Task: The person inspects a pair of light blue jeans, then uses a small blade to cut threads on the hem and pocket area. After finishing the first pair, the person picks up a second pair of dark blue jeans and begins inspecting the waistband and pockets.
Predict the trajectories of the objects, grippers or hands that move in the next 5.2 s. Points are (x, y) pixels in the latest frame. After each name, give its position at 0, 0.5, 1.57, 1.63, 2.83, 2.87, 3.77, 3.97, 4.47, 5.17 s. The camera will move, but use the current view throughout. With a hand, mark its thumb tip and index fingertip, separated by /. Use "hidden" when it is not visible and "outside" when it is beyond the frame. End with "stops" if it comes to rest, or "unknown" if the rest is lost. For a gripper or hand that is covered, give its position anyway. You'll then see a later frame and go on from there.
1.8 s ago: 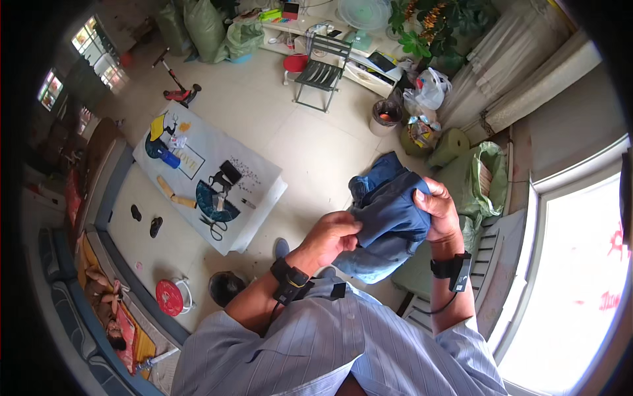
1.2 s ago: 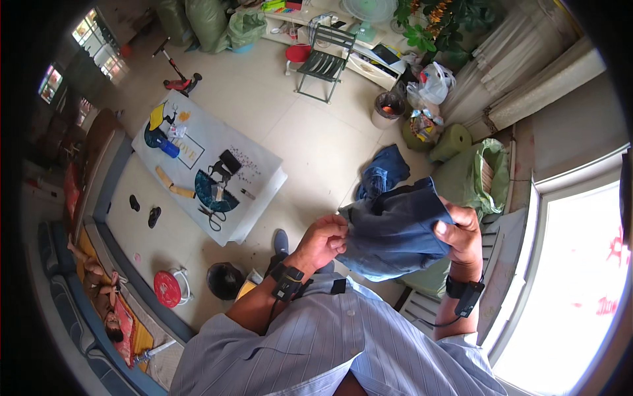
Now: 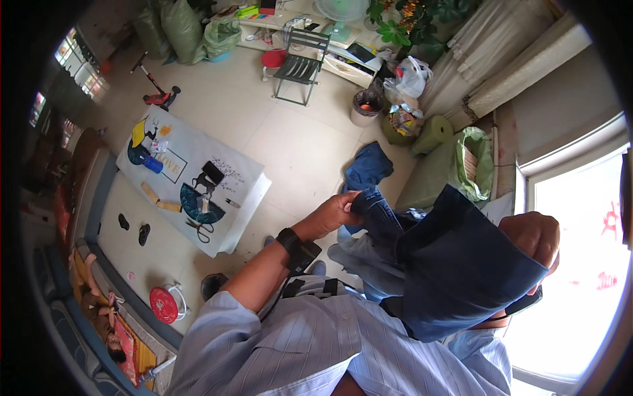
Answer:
light blue inside-out jeans: (435, 259) (382, 194) (306, 202) (305, 202) (305, 204) (305, 204) (333, 237) (335, 250) (334, 245) (328, 251)
left hand: (360, 218)/(370, 193) (338, 169)/(338, 168) (270, 187)/(290, 155) (265, 187)/(282, 157) (260, 194)/(275, 164) (259, 194)/(274, 164) (312, 236)/(334, 216) (325, 248)/(338, 236) (337, 254)/(336, 252) (334, 259)/(333, 256)
right hand: (533, 284)/(527, 286) (469, 179)/(472, 172) (365, 176)/(360, 170) (361, 197)/(353, 194) (362, 223)/(361, 223) (364, 222)/(361, 222) (358, 236)/(356, 227) (354, 240)/(353, 234) (350, 252)/(351, 241) (347, 256)/(348, 246)

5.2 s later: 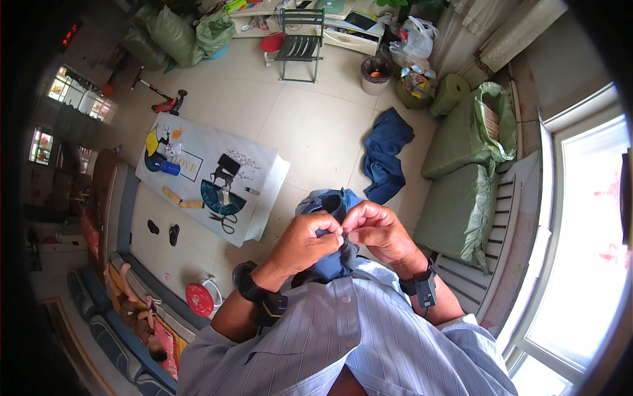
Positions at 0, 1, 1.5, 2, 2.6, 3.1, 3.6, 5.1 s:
light blue inside-out jeans: (331, 233) (333, 227) (336, 224) (338, 227) (345, 224) (345, 223) (339, 229) (350, 213)
left hand: (339, 240)/(338, 237) (319, 212)/(319, 212) (326, 222)/(328, 207) (351, 233)/(356, 217) (357, 239)/(347, 236) (356, 240)/(343, 236) (357, 242)/(344, 238) (349, 226)/(340, 220)
right hand: (352, 237)/(351, 225) (374, 226)/(367, 213) (359, 220)/(355, 209) (361, 226)/(359, 218) (372, 220)/(367, 205) (380, 214)/(373, 199) (364, 219)/(354, 202) (366, 216)/(360, 198)

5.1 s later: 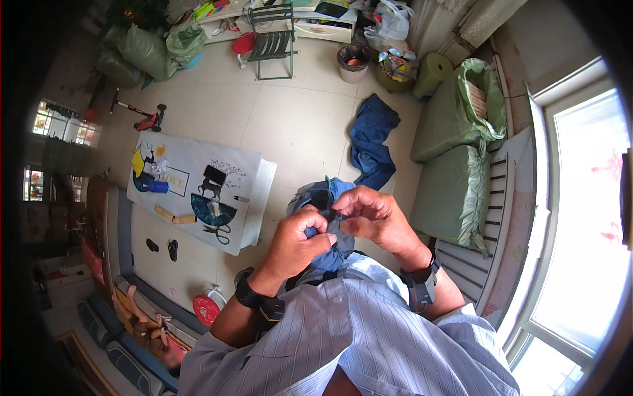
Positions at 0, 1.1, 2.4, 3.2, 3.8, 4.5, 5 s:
light blue inside-out jeans: (330, 226) (332, 217) (331, 222) (309, 197) (291, 187) (278, 203) (281, 213)
left hand: (331, 238)/(321, 233) (337, 234)/(326, 230) (325, 236)/(315, 233) (270, 189)/(272, 155) (234, 173)/(241, 135) (235, 184)/(241, 157) (246, 198)/(252, 176)
right hand: (347, 227)/(338, 210) (346, 214)/(342, 203) (360, 205)/(356, 197) (358, 186)/(361, 182) (361, 169)/(362, 154) (326, 193)/(323, 196) (319, 217)/(323, 211)

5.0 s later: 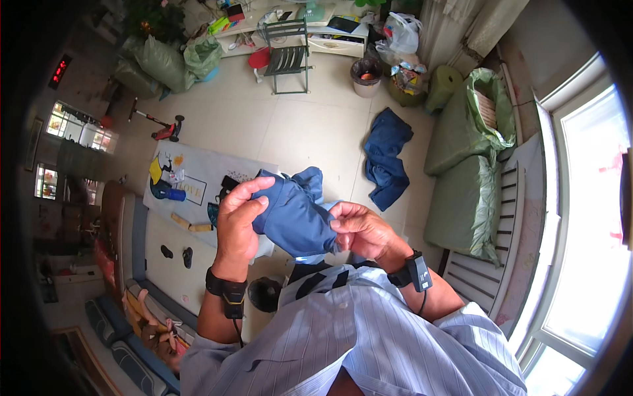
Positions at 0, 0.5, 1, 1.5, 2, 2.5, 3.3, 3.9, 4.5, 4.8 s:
light blue inside-out jeans: (295, 218) (301, 206) (293, 205) (301, 199) (308, 191) (343, 192) (361, 209) (386, 221) (370, 227) (364, 227)
left hand: (262, 203)/(269, 182) (253, 194)/(256, 171) (257, 196)/(261, 173) (265, 191)/(269, 165) (253, 182)/(254, 160) (309, 184)/(320, 166) (319, 229)/(305, 213) (326, 216)/(328, 200) (345, 232)/(349, 201) (345, 240)/(367, 220)
right hand: (331, 223)/(335, 217) (373, 184)/(374, 187) (331, 210)/(329, 210) (337, 197)/(337, 190) (356, 169)/(360, 174) (326, 218)/(337, 182) (386, 168)/(374, 161) (442, 183)/(423, 156) (387, 169)/(383, 164) (367, 172)/(366, 166)

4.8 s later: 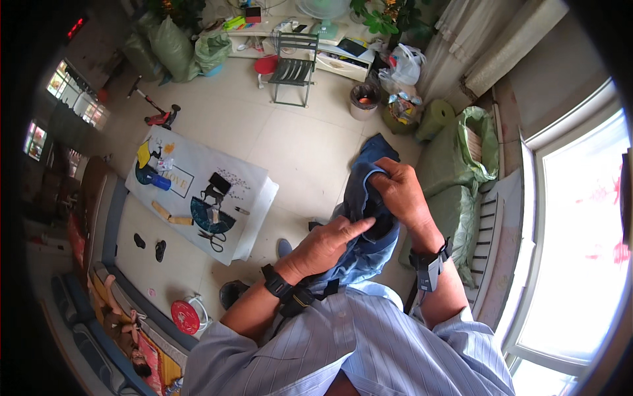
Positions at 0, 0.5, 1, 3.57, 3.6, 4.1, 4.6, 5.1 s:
light blue inside-out jeans: (364, 228) (353, 220) (355, 204) (357, 125) (357, 125) (340, 173) (358, 131) (368, 133)
left hand: (343, 240)/(368, 221) (321, 194)/(315, 195) (322, 169)/(327, 163) (170, 46)/(185, 20) (169, 47)/(184, 22) (202, 105)/(217, 91) (194, 73)/(205, 57) (212, 83)/(225, 70)
right hand: (374, 178)/(371, 173) (370, 187)/(369, 170) (426, 188)/(424, 179) (520, 129)/(510, 119) (521, 128)/(510, 118) (482, 155)/(469, 147) (523, 115)/(517, 110) (529, 125)/(524, 114)

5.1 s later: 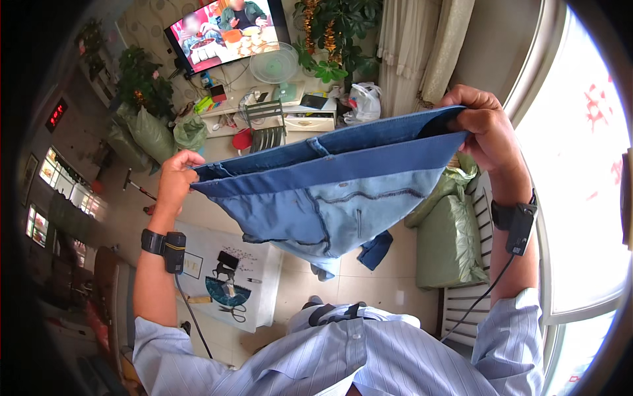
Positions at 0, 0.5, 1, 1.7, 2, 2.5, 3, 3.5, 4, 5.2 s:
light blue inside-out jeans: (318, 188) (343, 189) (370, 195) (400, 207) (396, 209) (349, 234) (346, 258) (342, 255) (346, 257) (337, 254)
left hand: (195, 176)/(202, 163) (231, 197)/(240, 188) (269, 192)/(275, 172) (369, 242)/(380, 215) (381, 260)/(391, 240) (338, 276)/(352, 250) (333, 285)/(343, 253) (312, 291)/(328, 249) (319, 293)/(335, 252) (296, 279)/(308, 236)
right hand: (454, 119)/(443, 112) (425, 99)/(414, 91) (430, 99)/(421, 92) (444, 108)/(435, 101) (413, 106)/(408, 100) (388, 239)/(388, 219) (389, 260)/(392, 257) (403, 263)/(408, 259) (376, 264)/(376, 262) (425, 253)/(431, 262)

